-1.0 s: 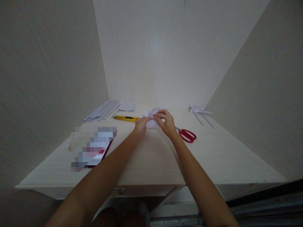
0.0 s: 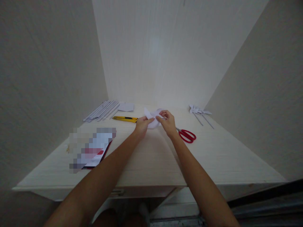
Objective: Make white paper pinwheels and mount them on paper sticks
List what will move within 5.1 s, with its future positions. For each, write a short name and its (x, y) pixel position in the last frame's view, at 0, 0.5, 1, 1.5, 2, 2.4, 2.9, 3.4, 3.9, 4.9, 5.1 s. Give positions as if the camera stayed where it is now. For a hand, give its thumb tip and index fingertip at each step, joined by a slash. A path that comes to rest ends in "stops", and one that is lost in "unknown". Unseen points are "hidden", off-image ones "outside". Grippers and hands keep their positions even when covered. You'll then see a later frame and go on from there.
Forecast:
white paper pinwheel: (154, 117) (155, 118) (156, 119) (160, 117) (163, 117) (160, 116) (158, 116) (161, 115) (159, 115) (155, 116) (155, 116)
left hand: (156, 118)/(155, 117) (158, 120)/(157, 117) (157, 119)/(156, 119) (158, 121)/(158, 120) (156, 123)/(157, 121) (163, 124)/(160, 118) (159, 119)/(156, 117) (158, 121)/(155, 120) (156, 119)/(155, 120) (154, 117)/(151, 121) (154, 117)/(150, 122)
right hand: (157, 117)/(160, 115) (158, 118)/(164, 112) (157, 118)/(165, 112) (161, 115)/(172, 110) (164, 113)/(175, 111) (162, 114)/(172, 111) (158, 115)/(169, 112) (163, 114)/(173, 112) (161, 115)/(171, 112) (156, 116)/(166, 112) (155, 117)/(165, 111)

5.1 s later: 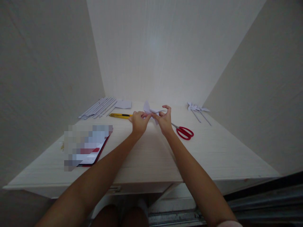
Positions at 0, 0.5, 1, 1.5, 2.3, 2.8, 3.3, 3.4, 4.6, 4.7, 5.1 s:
white paper pinwheel: (152, 113) (153, 115) (152, 118) (142, 111) (149, 114) (153, 117) (152, 117) (153, 118) (150, 116) stops
left hand: (151, 114)/(148, 119) (152, 115)/(143, 109) (153, 120)/(150, 113) (143, 112)/(138, 109) (151, 115)/(148, 112) (153, 118)/(152, 113) (151, 118)/(151, 118) stops
right hand: (152, 114)/(163, 107) (154, 115)/(164, 109) (152, 118)/(160, 111) (164, 110)/(167, 108) (153, 115)/(160, 105) (154, 117)/(162, 105) (154, 117)/(160, 106) (155, 117)/(160, 106) (156, 117)/(154, 118) (155, 117)/(154, 119) (154, 116)/(154, 116)

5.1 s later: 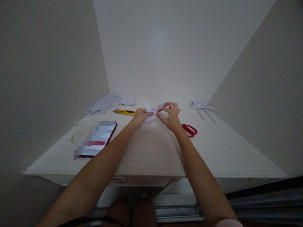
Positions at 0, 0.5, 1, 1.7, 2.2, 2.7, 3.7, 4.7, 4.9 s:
left hand: (155, 113)/(154, 114) (157, 116)/(157, 116) (157, 116)/(157, 116) (156, 113)/(156, 113) (156, 115)/(156, 114) (156, 115)/(156, 114) (159, 114)/(159, 114) (158, 110)/(155, 100) (158, 111)/(158, 109)
right hand: (157, 113)/(158, 112) (158, 111)/(160, 112) (158, 112)/(160, 112) (162, 113)/(160, 113) (162, 115)/(160, 117) (162, 115)/(159, 117) (158, 114)/(159, 114) (159, 116)/(159, 117) (159, 117)/(161, 119)

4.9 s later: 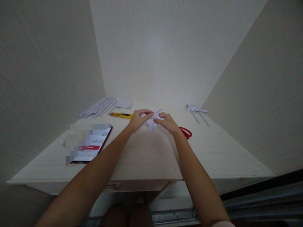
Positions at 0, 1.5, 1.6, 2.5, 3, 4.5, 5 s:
left hand: (154, 114)/(154, 112) (153, 117)/(152, 117) stops
right hand: (154, 120)/(156, 122) (157, 114)/(155, 115) (158, 114)/(156, 114) (157, 117)/(157, 114) (156, 118)/(157, 115) (146, 101)/(144, 101) (122, 120)/(124, 118)

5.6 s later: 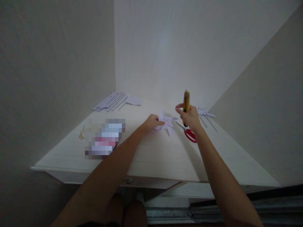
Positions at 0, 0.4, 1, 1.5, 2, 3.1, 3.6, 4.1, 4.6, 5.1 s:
white paper pinwheel: (165, 124) (167, 129) (166, 130) (166, 129) (172, 127) (168, 137) stops
yellow utility knife: (187, 106) (174, 117) (170, 120) (170, 120) (175, 117) (161, 125) (176, 117) (177, 134) (177, 135) (175, 135)
left hand: (165, 124)/(163, 125) (166, 133)/(165, 132) (168, 130)/(166, 131) (168, 129)/(165, 129) (169, 127)/(168, 128) (166, 141)/(167, 138) stops
right hand: (177, 108)/(177, 107) (170, 126)/(171, 124) (168, 128)/(169, 125) (169, 128)/(171, 125) (173, 127)/(175, 123) (165, 135)/(164, 130) (174, 125)/(177, 121) (179, 139)/(176, 133) (177, 136)/(181, 141) (176, 136)/(178, 141)

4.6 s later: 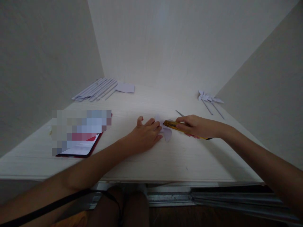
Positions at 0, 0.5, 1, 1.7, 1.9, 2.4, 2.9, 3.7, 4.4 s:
left hand: (161, 136)/(162, 130) (161, 133)/(162, 129) (162, 132)/(162, 130) (157, 123)/(162, 128) (157, 125)/(162, 130) (162, 125)/(161, 128) (161, 126)/(163, 128) (161, 131)/(164, 130) (161, 131)/(163, 128)
right hand: (175, 126)/(179, 132) (173, 127)/(176, 132) (173, 128)/(176, 133) (173, 129)/(176, 132) (173, 129)/(176, 133) (173, 128)/(175, 132) (174, 128)/(177, 132) (175, 128)/(177, 131) (174, 128)/(174, 129)

